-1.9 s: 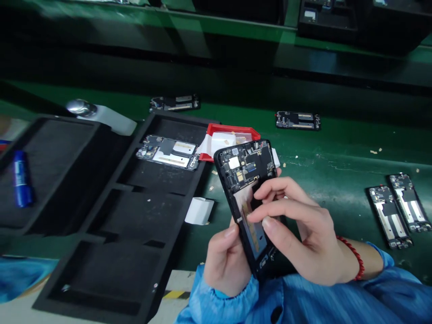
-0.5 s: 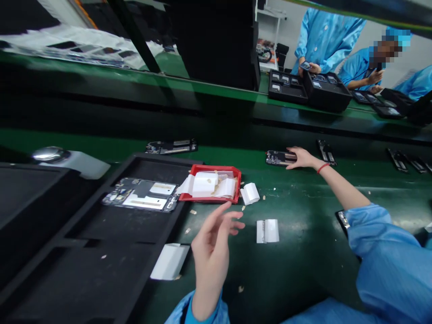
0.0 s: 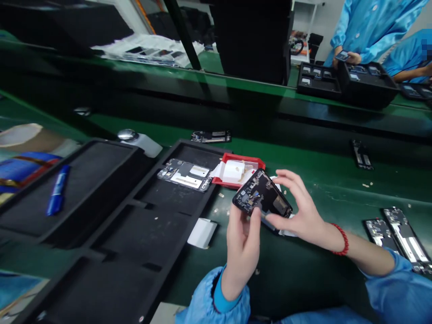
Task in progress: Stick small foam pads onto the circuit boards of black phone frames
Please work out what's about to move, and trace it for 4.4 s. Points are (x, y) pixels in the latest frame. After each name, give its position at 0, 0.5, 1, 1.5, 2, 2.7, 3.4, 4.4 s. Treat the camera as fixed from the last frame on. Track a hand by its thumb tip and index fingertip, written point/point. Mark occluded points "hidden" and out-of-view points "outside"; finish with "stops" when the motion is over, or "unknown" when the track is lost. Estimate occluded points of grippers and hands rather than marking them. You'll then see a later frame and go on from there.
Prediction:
black phone frame with circuit board: (265, 202) (257, 209) (255, 214) (235, 238) (241, 236) (248, 234) (251, 233) (251, 236)
left hand: (259, 206)/(251, 187) (246, 219)/(253, 214) (247, 218)/(252, 212) (210, 220)/(193, 205) (224, 214)/(208, 197) (233, 221)/(206, 206) (237, 221)/(213, 206) (236, 217)/(215, 204)
right hand: (262, 219)/(268, 185) (251, 214)/(245, 217) (251, 213)/(249, 218) (236, 166)/(238, 172) (253, 182)/(252, 187) (243, 218)/(242, 227) (242, 216)/(241, 228) (241, 219)/(248, 218)

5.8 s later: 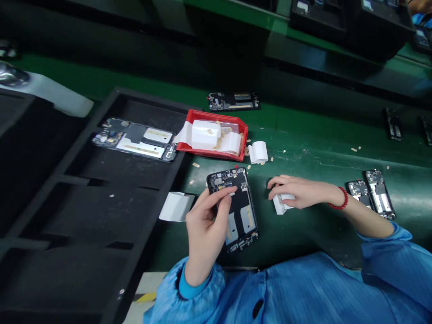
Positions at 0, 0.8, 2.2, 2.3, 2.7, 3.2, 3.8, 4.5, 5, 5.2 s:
black phone frame with circuit board: (234, 210) (255, 213) (254, 207) (255, 205) (254, 202) (253, 199) (234, 191) (227, 199) (245, 206) (256, 181)
curled white strip of foam pads: (283, 202) (278, 217) hidden hidden hidden hidden (284, 188) stops
left hand: (229, 193)/(236, 187) (259, 199)/(262, 201) (250, 215)/(265, 176) (254, 216)/(267, 175) (256, 206)/(269, 166) (252, 206)/(263, 166) (237, 199)/(243, 160) (217, 220)/(224, 180) (227, 198)/(240, 176) (240, 171)/(240, 154)
right hand: (282, 201)/(271, 204) (275, 193)/(272, 194) (258, 209)/(269, 215) (257, 212)/(270, 218) (256, 213)/(267, 221) (256, 213)/(265, 222) (258, 211)/(254, 215) (239, 211)/(231, 221) (251, 207)/(233, 199) (257, 189)/(260, 145)

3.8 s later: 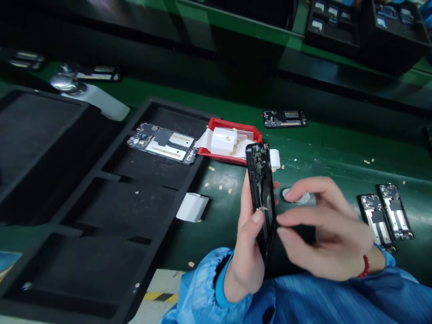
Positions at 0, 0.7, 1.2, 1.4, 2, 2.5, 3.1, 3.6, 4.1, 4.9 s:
black phone frame with circuit board: (262, 198) (257, 205) (273, 213) (282, 190) (401, 122) stops
black phone frame with circuit board: (284, 119) (284, 119) (284, 119) (284, 119) (299, 122) (280, 128) (231, 183) (233, 193) (223, 216) hidden
left hand: (257, 205)/(261, 168) (237, 223)/(243, 186) (246, 203)/(256, 182) (257, 178)/(257, 162) (252, 178)/(249, 163) (251, 170)/(252, 159) (234, 188)/(236, 191) (228, 190)/(243, 188) (201, 194)/(197, 188) (224, 202)/(195, 176)
right hand: (277, 218)/(276, 221) (260, 217)/(252, 225) (270, 213)/(254, 205) (272, 196)/(276, 154) (310, 121)/(310, 113) (278, 153)/(285, 128) (232, 183)/(229, 184) (230, 178)/(230, 183) (222, 132)/(231, 140) (237, 208)/(242, 216)

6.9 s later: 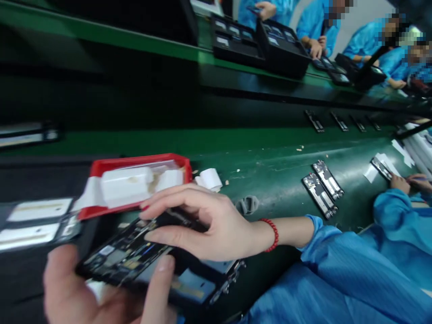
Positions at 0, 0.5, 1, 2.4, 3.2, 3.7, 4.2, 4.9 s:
black phone frame with circuit board: (165, 257) hidden hidden (214, 262) (216, 260) (196, 271) (213, 281) (221, 280)
curled white strip of foam pads: (248, 205) (242, 219) (238, 230) (237, 248) (237, 246) hidden hidden hidden
right hand: (152, 228)/(147, 223) (238, 224)/(229, 219) (226, 230)/(229, 230) (237, 221)/(236, 225) (236, 219)/(236, 224) (210, 220)/(212, 229) (185, 222)/(194, 228) (181, 222)/(189, 228)

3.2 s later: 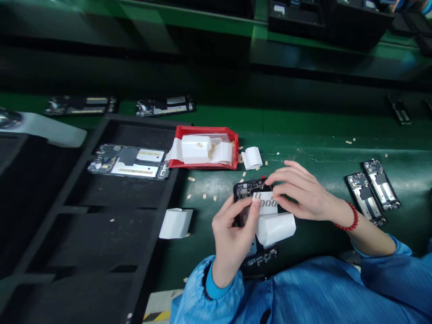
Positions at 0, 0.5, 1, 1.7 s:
black phone frame with circuit board: (254, 225) (237, 227) (252, 240) (258, 242)
left hand: (258, 199)/(261, 203) (240, 203)/(244, 185) (250, 215)/(242, 182) (256, 216)/(237, 177)
right hand: (275, 196)/(274, 200) (257, 190)/(257, 198) (238, 186)/(243, 193) (236, 185)/(240, 191)

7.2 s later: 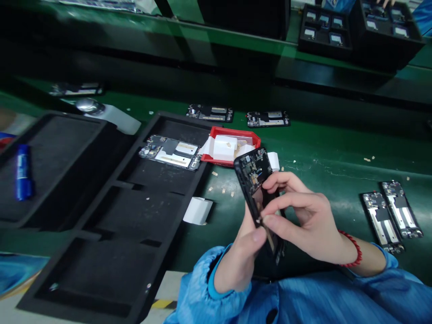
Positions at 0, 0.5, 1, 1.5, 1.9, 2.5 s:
black phone frame with circuit board: (262, 205) (285, 177) (367, 115) stops
black phone frame with circuit board: (268, 119) (268, 119) (268, 119) (274, 132) (252, 189) (233, 192)
left hand: (259, 218)/(270, 186) (263, 178)/(259, 161) (262, 176)/(260, 167) (254, 170)/(247, 154) (248, 185)/(237, 170) (246, 192)/(254, 185)
right hand: (260, 221)/(262, 221) (292, 182)/(283, 166) (302, 114)/(304, 106) (275, 158)/(281, 133) (255, 176)/(256, 174) (248, 182)/(249, 185)

